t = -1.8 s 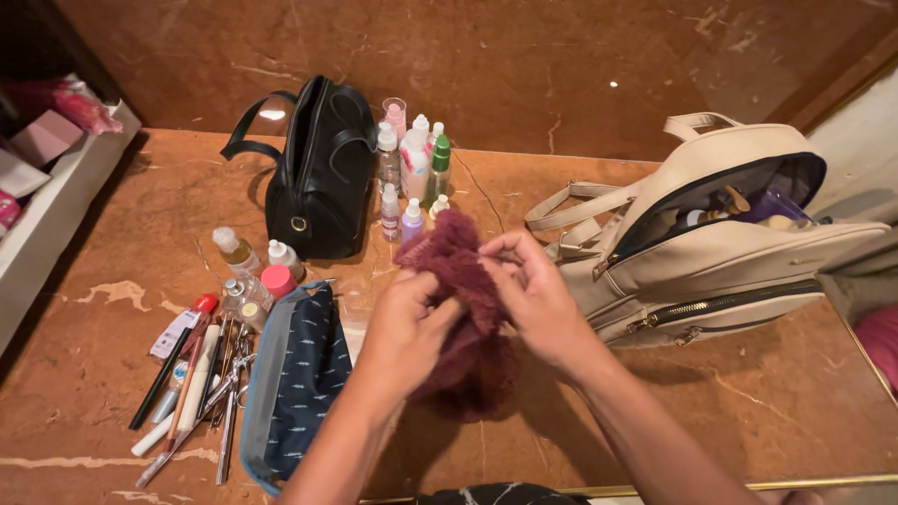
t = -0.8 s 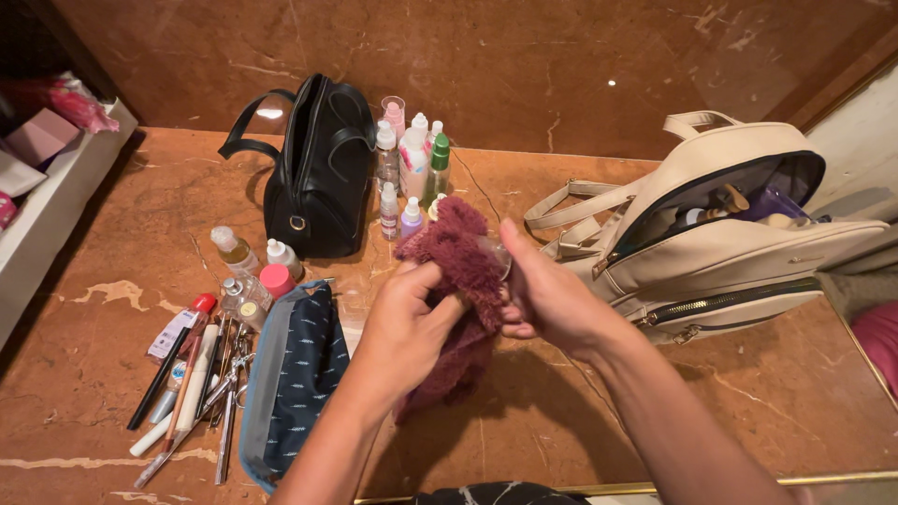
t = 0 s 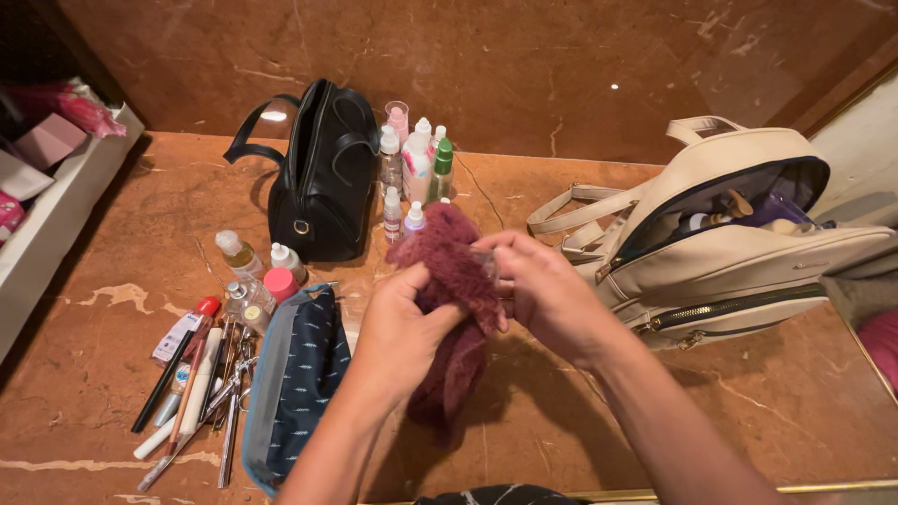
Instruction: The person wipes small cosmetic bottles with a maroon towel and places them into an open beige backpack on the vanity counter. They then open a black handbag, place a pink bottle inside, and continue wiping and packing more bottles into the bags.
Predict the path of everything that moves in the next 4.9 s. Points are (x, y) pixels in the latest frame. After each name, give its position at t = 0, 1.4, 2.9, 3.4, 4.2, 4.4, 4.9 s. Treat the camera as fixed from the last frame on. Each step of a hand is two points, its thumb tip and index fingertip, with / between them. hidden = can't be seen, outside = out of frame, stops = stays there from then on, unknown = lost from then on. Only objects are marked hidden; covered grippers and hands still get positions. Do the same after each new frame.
maroon towel: (452, 306) (451, 311) (447, 306) (451, 303) (432, 287) (453, 310) (461, 298)
left hand: (470, 299)/(476, 279) (457, 287)/(469, 267) (450, 279)/(458, 261) (453, 288)/(463, 262) (425, 269)/(436, 257) (418, 255)/(467, 241) (461, 282)/(462, 250)
right hand: (495, 264)/(470, 251) (482, 256)/(466, 252) (475, 274)/(462, 258) (480, 272)/(463, 248) (454, 285)/(445, 301) (466, 302)/(462, 317) (492, 265)/(477, 256)

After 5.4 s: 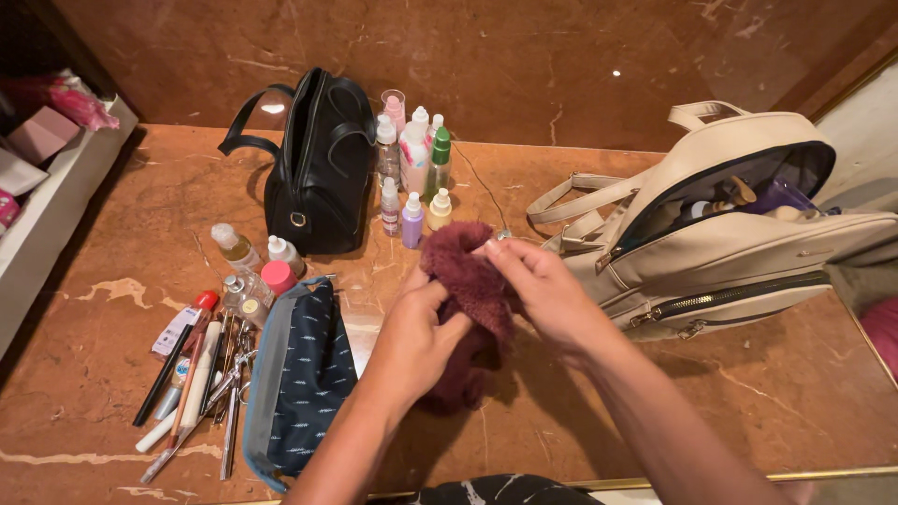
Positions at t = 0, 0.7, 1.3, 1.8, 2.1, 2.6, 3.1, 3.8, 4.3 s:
maroon towel: (467, 297) (455, 282) (466, 286) (439, 320) (439, 346) (458, 331) (455, 320) (434, 268) (442, 302)
clear plastic cap: hidden (489, 250) (502, 264) (498, 251) (537, 218) (539, 239) (534, 242) (525, 249) hidden
pink spray bottle: (502, 238) (502, 238) (502, 238) (502, 238) (502, 238) (502, 238) (507, 246) (498, 233) (483, 272)
left hand: (474, 306)/(482, 270) (465, 295)/(476, 268) (466, 302)/(481, 274) (428, 300)/(421, 261) (440, 323)/(423, 295) (488, 348)/(453, 315) (447, 273)/(449, 246) (430, 233)/(443, 218) (441, 244)/(441, 234)
right hand: (490, 253)/(468, 259) (494, 246)/(480, 256) (504, 243)/(474, 277) (504, 262)/(509, 251) (531, 224)/(545, 202) (526, 245)/(532, 233) (484, 266)/(496, 250) (477, 266)/(491, 222) (468, 304)/(464, 251)

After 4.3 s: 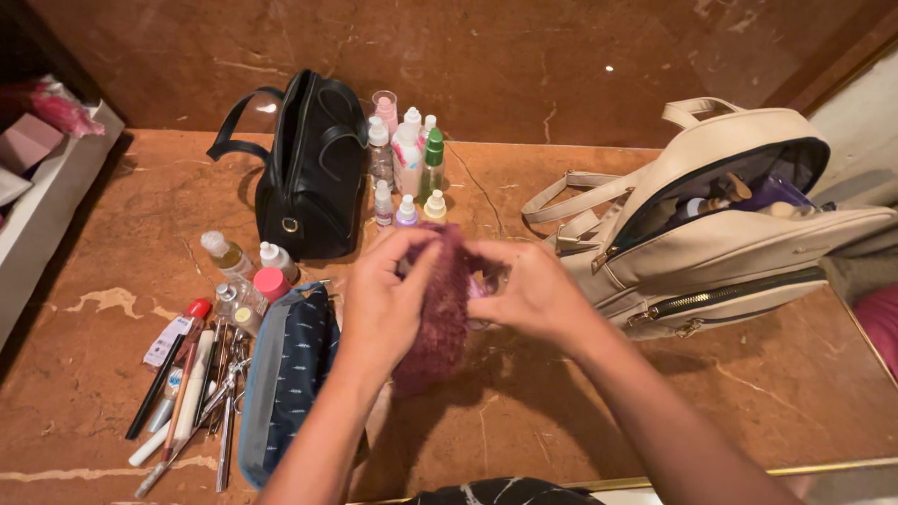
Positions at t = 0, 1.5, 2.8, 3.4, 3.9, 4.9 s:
maroon towel: (438, 306) (446, 288) (439, 274) (405, 300) stops
clear plastic cap: hidden hidden (507, 264) (536, 232) (559, 208) (500, 225)
pink spray bottle: (477, 283) (479, 270) (469, 274) (458, 251) (458, 264) (460, 258)
left hand: (436, 247)/(436, 236) (420, 217)/(450, 208) (421, 209)/(456, 201) (441, 290)/(440, 245) (466, 290)/(454, 236) (476, 278)/(457, 226)
right hand: (464, 306)/(460, 253) (472, 291)/(471, 240) (459, 287)/(459, 250) (461, 255)/(465, 214) (516, 199)/(527, 199) (484, 222)/(482, 222)

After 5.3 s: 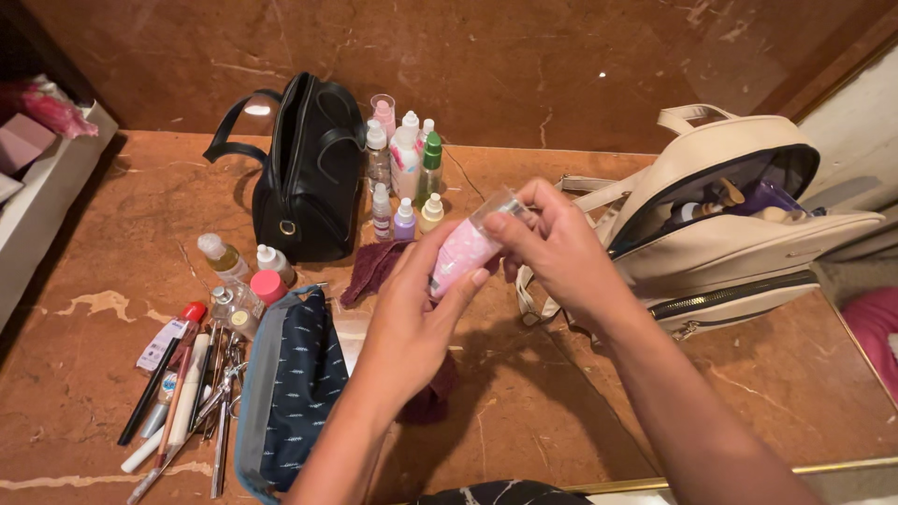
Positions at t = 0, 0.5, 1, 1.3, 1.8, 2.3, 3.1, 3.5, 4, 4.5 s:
clear plastic cap: (502, 215) (516, 221) (531, 221) (632, 200) (825, 126) hidden hidden hidden hidden hidden
pink spray bottle: (464, 252) (476, 256) (490, 258) (566, 237) (776, 160) (703, 223) (727, 202) (727, 202) hidden hidden
beige backpack: (713, 229) (713, 229) (713, 229) (713, 229) (768, 213) (743, 220) (696, 227) (737, 221) (763, 221) (689, 223)
left hand: (483, 276)/(464, 223) (492, 279)/(474, 220) (504, 284)/(475, 223) (590, 262)/(542, 199) (738, 227)/(709, 199) (648, 220)/(638, 215) (593, 249)/(592, 272) (694, 203)/(650, 237) (777, 170)/(753, 165) (601, 240)/(595, 259)
right hand: (489, 219)/(498, 215) (510, 229)/(500, 205) (532, 239)/(526, 192) (620, 219)/(621, 170) (819, 170)/(827, 102) (735, 233)/(670, 221) (778, 221)/(752, 224) (834, 183)/(798, 206) (837, 171)/(813, 176) (764, 216)/(735, 223)

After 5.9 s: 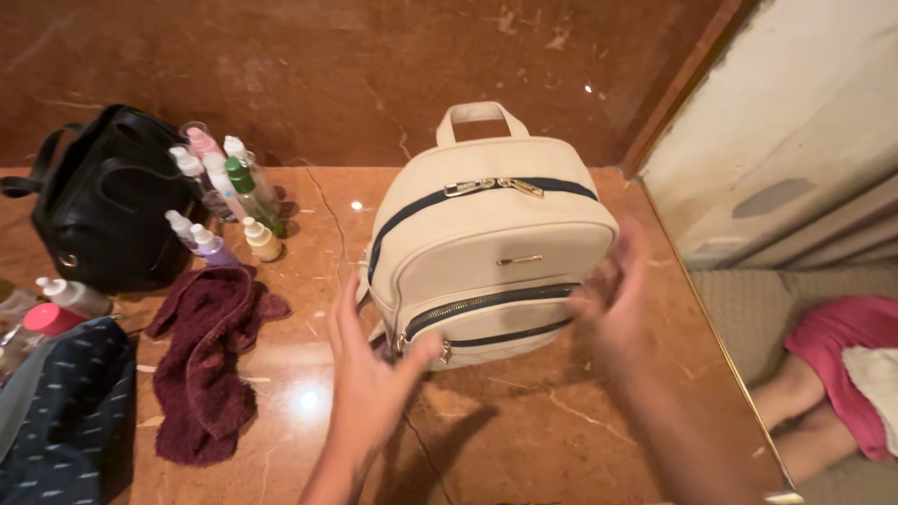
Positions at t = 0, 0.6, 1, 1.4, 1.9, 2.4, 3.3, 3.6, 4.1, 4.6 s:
beige backpack: (491, 245) (541, 176) (547, 150) (540, 163) stops
black handbag: (112, 199) (112, 199) (112, 199) (112, 199) (112, 199) (127, 197) outside (176, 166) (359, 318) (369, 350)
left hand: (446, 337)/(356, 269) (513, 271)/(434, 202) (515, 240)/(447, 177) (449, 291)/(424, 260) (201, 320)/(191, 308) (110, 215)/(57, 196) outside (67, 215)/(9, 180) (279, 268)/(286, 257) (313, 343)/(302, 322)
right hand: (574, 298)/(620, 228) (544, 265)/(585, 225) (550, 235)/(596, 203) (492, 304)/(508, 281) (271, 319)/(275, 304) (168, 298)/(175, 282) (205, 277)/(212, 263) (298, 227)/(306, 215) (366, 321)/(390, 296) (397, 299)/(391, 272)

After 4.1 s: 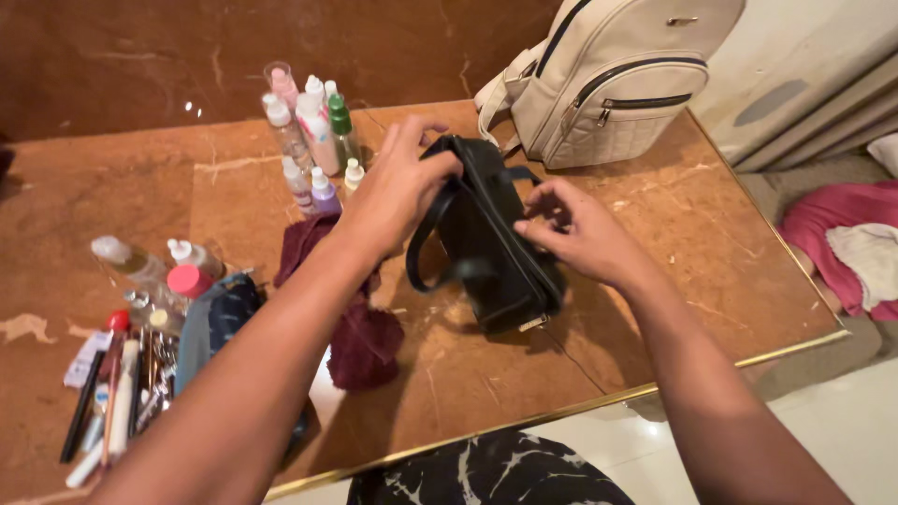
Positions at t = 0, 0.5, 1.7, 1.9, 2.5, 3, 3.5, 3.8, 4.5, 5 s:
black handbag: (494, 236) (504, 265) (451, 252) stops
amber bottle with white cap: (132, 264) (132, 264) (132, 264) (121, 253) (62, 197) (247, 191) (258, 209) stops
white bottle and pink-lidded jar: (192, 271) (192, 271) (192, 271) (192, 271) (192, 271) (192, 271) (189, 270) (187, 269) (224, 240) (240, 199)
left hand: (440, 188)/(453, 173) (494, 249)/(469, 236) (250, 284)/(238, 271) (144, 272)/(110, 247) (74, 213)/(29, 180) (243, 188)/(235, 168) (215, 225)/(189, 195) (191, 285)/(152, 250) (212, 235)/(210, 225) (235, 194)/(236, 183)
right hand: (521, 230)/(530, 208) (534, 211)/(526, 186) (337, 281)/(340, 262) (289, 314)/(289, 296) (321, 291)/(316, 278) (342, 270)/(338, 261) (321, 256)/(314, 248) (300, 274)/(298, 265) (317, 276)/(314, 265) (317, 268)/(315, 259)

